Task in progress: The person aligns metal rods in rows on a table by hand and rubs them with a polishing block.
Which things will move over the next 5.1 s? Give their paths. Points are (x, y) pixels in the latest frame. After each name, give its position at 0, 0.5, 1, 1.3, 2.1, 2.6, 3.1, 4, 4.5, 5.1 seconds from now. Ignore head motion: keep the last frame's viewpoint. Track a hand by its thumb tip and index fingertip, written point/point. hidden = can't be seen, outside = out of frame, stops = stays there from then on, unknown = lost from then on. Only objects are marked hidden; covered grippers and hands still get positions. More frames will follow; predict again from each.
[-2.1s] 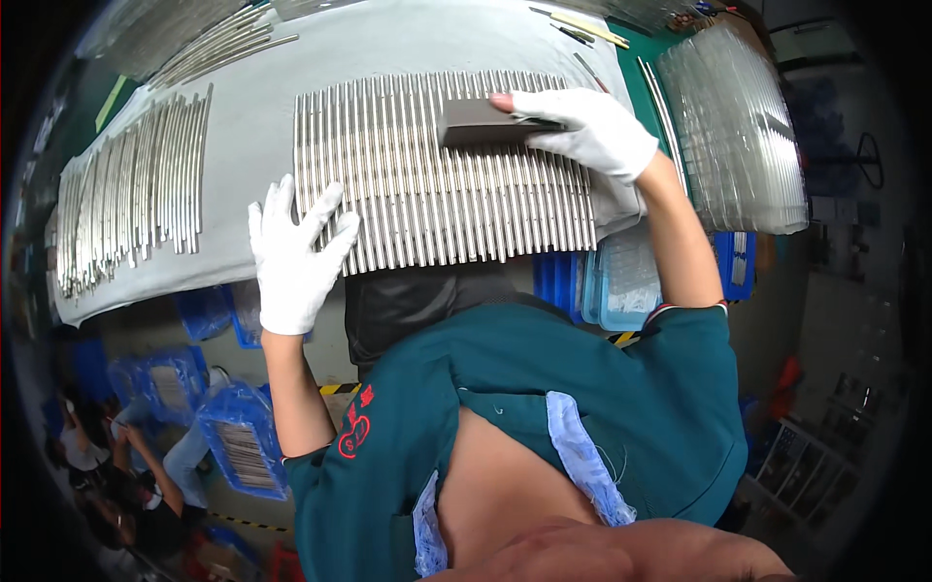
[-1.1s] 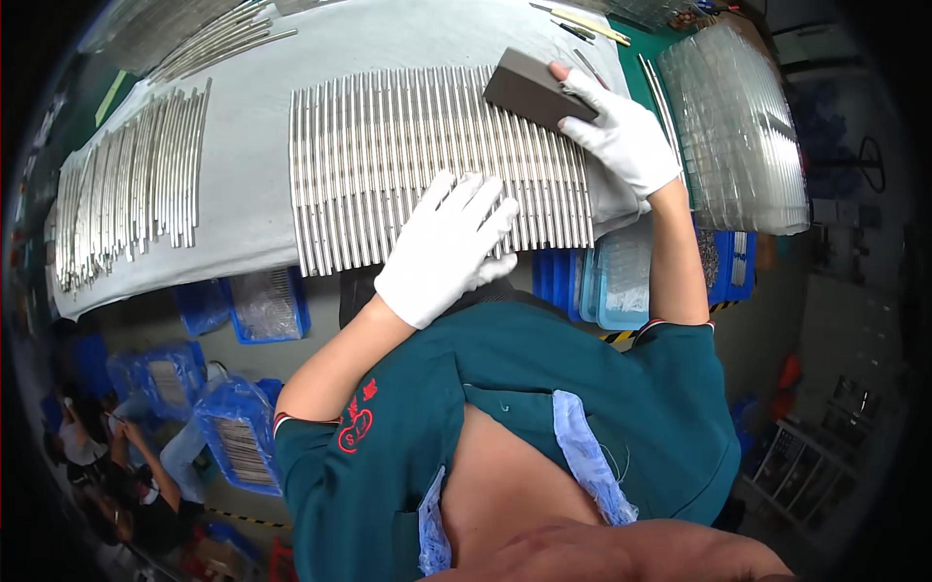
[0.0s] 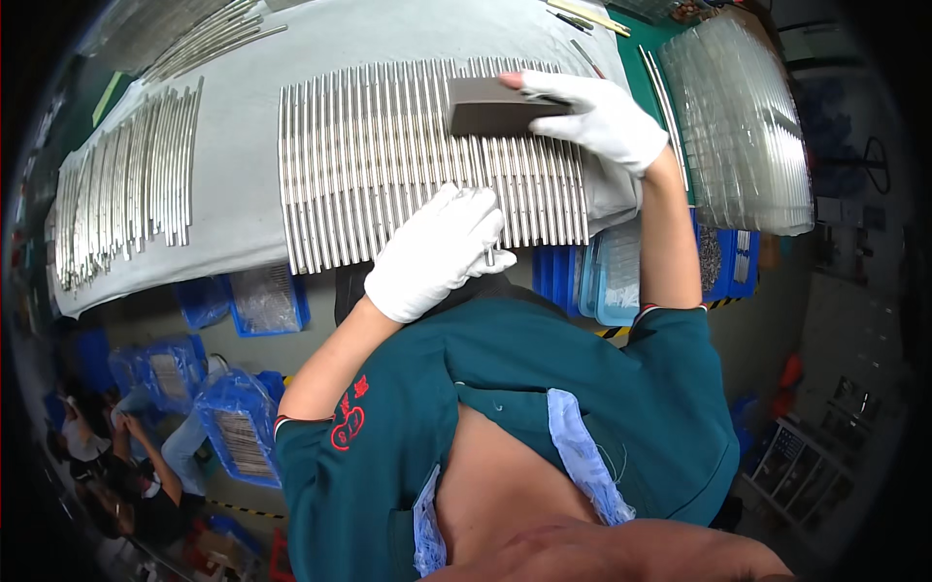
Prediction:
dark gray polishing block: (502, 108) (450, 117) (531, 1) outside outside outside (537, 1) outside (520, 4) (516, 5)
left hand: (498, 265)/(502, 216) (501, 260)/(501, 216) (502, 268)/(498, 202) (493, 260)/(491, 188) (321, 206)/(273, 172) (182, 200)/(206, 173) (362, 256)/(325, 190) (393, 283)/(338, 205) (353, 263)/(291, 199) (405, 278)/(360, 192)
right hand: (538, 125)/(500, 80) (488, 137)/(457, 87) (530, 10)/outside (514, 19)/outside (530, 20)/outside (538, 13)/outside (543, 12)/outside (536, 12)/outside (526, 16)/outside (529, 17)/outside

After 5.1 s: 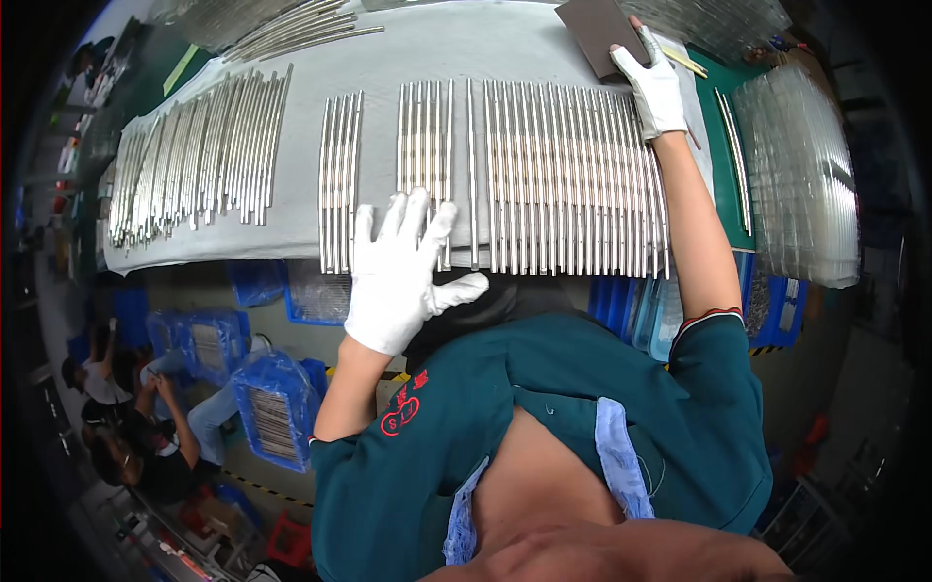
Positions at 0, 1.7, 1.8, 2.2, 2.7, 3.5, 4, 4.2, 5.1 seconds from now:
dark gray polishing block: (601, 35) (614, 46) (614, 46) (623, 50) (604, 41) (616, 45) (619, 28) (606, 9) (615, 15)
row of shiny metal rods: (510, 178) (505, 181) (504, 181) (505, 180) (509, 180) (508, 176) (508, 172) (484, 170) (470, 169)
left hand: (482, 290)/(449, 202) (503, 288)/(483, 203) (519, 291)/(502, 201) (515, 293)/(506, 201) (577, 306)/(598, 221) unknown
right hand: (614, 49)/(631, 20) (616, 52)/(639, 21) (619, 50)/(644, 19) (630, 42)/(657, 22) (622, 37)/(646, 14) (636, 33)/(650, 19) (634, 33)/(647, 19) (627, 27)/(633, 7) (664, 40)/(640, 11)

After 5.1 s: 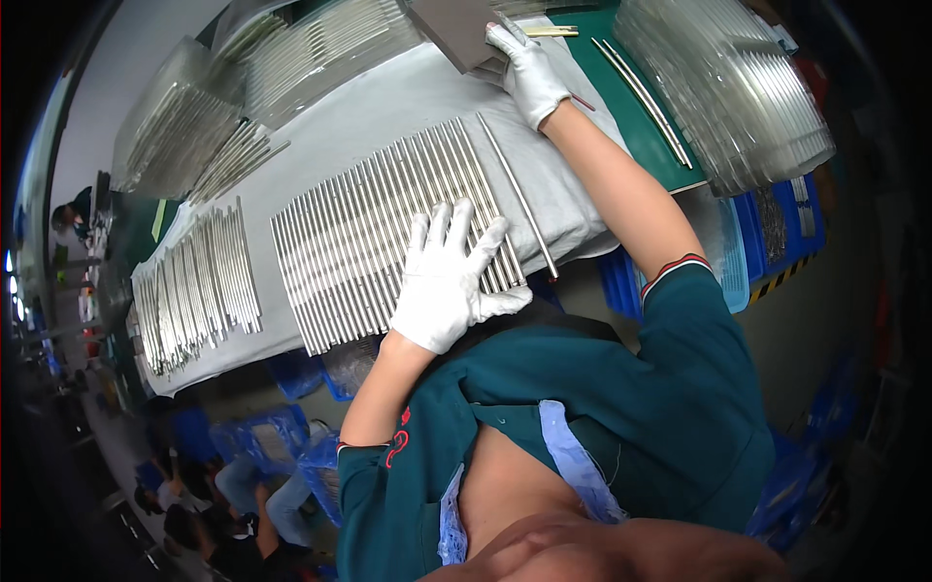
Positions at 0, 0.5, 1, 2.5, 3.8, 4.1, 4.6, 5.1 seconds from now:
dark gray polishing block: (457, 31) (466, 32) (452, 36) (478, 27) (486, 28) (488, 27) stops
row of shiny metal rods: (400, 230) (408, 228) (402, 232) (414, 230) (433, 221) (423, 223) stops
left hand: (524, 300)/(498, 215) (562, 301)/(552, 215) (550, 304)/(534, 217) (507, 279)/(468, 206) (339, 273)/(289, 254) (404, 271)/(350, 229) (435, 320)/(379, 258) (401, 317)/(342, 269)
right hand: (508, 27)/(481, 12) (501, 26)/(484, 14) (492, 25)/(476, 18) (507, 18)/(493, 12) (511, 19)/(501, 15) stops

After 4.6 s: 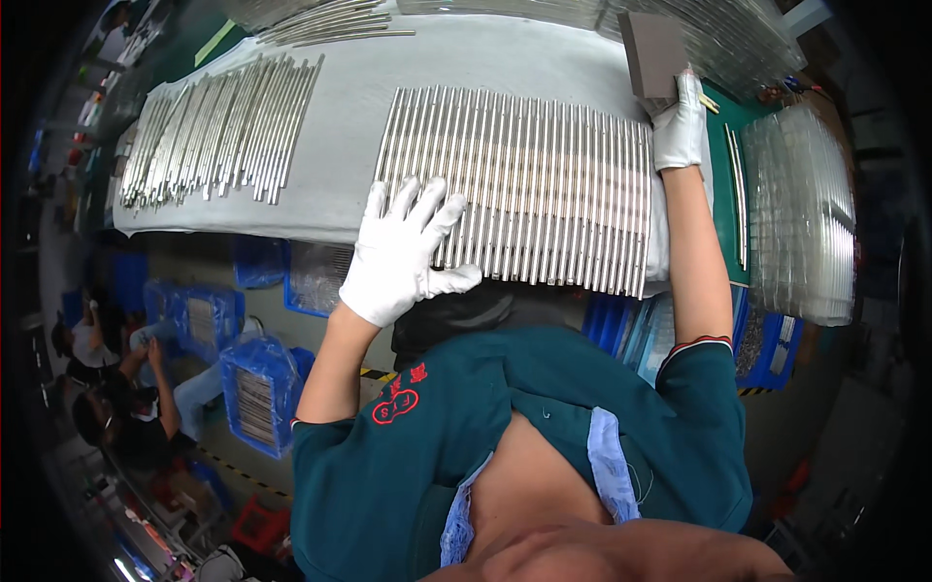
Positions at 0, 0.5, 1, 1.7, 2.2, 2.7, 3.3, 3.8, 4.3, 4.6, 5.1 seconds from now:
dark gray polishing block: (655, 60) (658, 59) (659, 64) (542, 54) (497, 84) (464, 104) (470, 94) (442, 95) (507, 77) (587, 100) (586, 126)
row of shiny metal rods: (513, 186) (515, 182) (513, 181) (508, 175) (495, 182) (489, 184) (490, 184) (478, 187) (487, 180) (499, 181) (507, 181)
left hand: (473, 279)/(450, 191) (438, 259)/(402, 182) (449, 271)/(416, 188) (436, 274)/(422, 200) (432, 266)/(426, 215) (449, 260)/(436, 224) (455, 258)/(439, 225) (449, 255)/(439, 226) (444, 263)/(431, 223) (429, 273)/(414, 208) (433, 208)/(392, 145)
right hand: (685, 69)/(670, 57) (686, 69)/(671, 58) (686, 75)/(670, 63) (557, 76)/(575, 25) (515, 107)/(511, 54) (484, 112)/(451, 74) (495, 107)/(463, 67) (485, 101)/(445, 61) (532, 86)/(514, 37) (607, 124)/(616, 75) (604, 155)/(608, 103)

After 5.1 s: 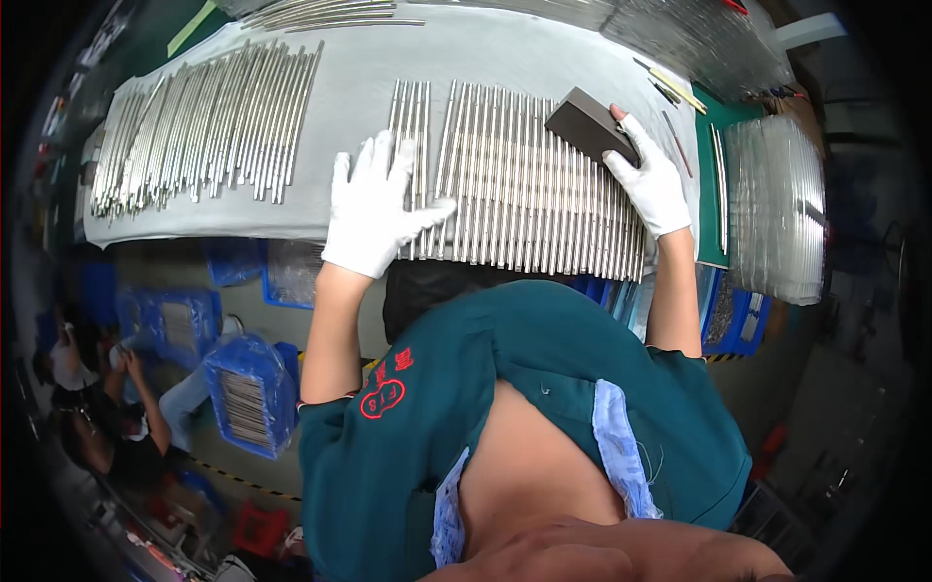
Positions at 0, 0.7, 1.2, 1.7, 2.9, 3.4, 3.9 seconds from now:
dark gray polishing block: (590, 127) (589, 128) (589, 127) (588, 126) (521, 102) (462, 102) (498, 100)
row of shiny metal rods: (517, 178) (506, 181) (504, 180) (507, 181) (505, 181) (491, 176) (497, 177)
left hand: (446, 204)/(400, 140) (432, 219)/(399, 150) (514, 258)/(504, 175) (476, 249)/(451, 170) (470, 270)/(466, 227) (483, 262)/(474, 227) (488, 267)/(471, 229)

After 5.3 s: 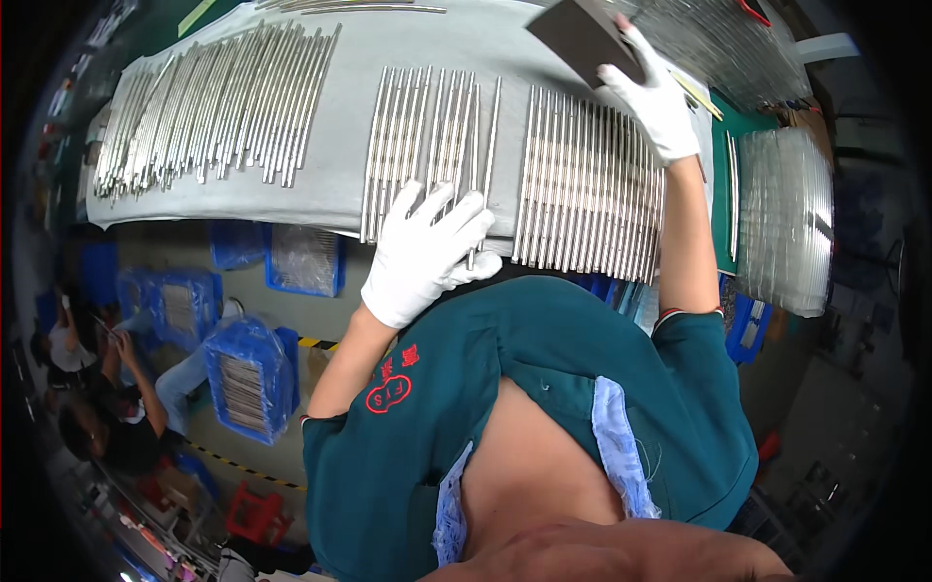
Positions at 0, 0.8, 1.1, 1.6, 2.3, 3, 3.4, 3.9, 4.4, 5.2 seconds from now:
dark gray polishing block: (585, 41) (700, 102) (687, 94) (673, 93) (682, 95) (703, 99) (712, 105) (715, 106) (712, 103) (717, 112)
row of shiny metal rods: (517, 175) (529, 175) (530, 178) (539, 179) (529, 175) stops
left hand: (491, 261)/(481, 219) (451, 191)/(417, 127) (432, 147)/(386, 112) (465, 156)/(423, 119) (462, 210)/(439, 144) (499, 218)/(478, 148) (501, 210)/(484, 140) (530, 242)/(527, 169) (545, 249)/(546, 170) (592, 265)/(612, 195)
right hand: (591, 73)/(600, 24) (689, 122)/(721, 107) (679, 110)/(717, 99) (666, 110)/(707, 93) (673, 111)/(714, 99) (692, 112)/(728, 108) (700, 118)/(734, 117) (705, 118)/(737, 120) (700, 116)/(734, 118) (707, 123)/(741, 129)

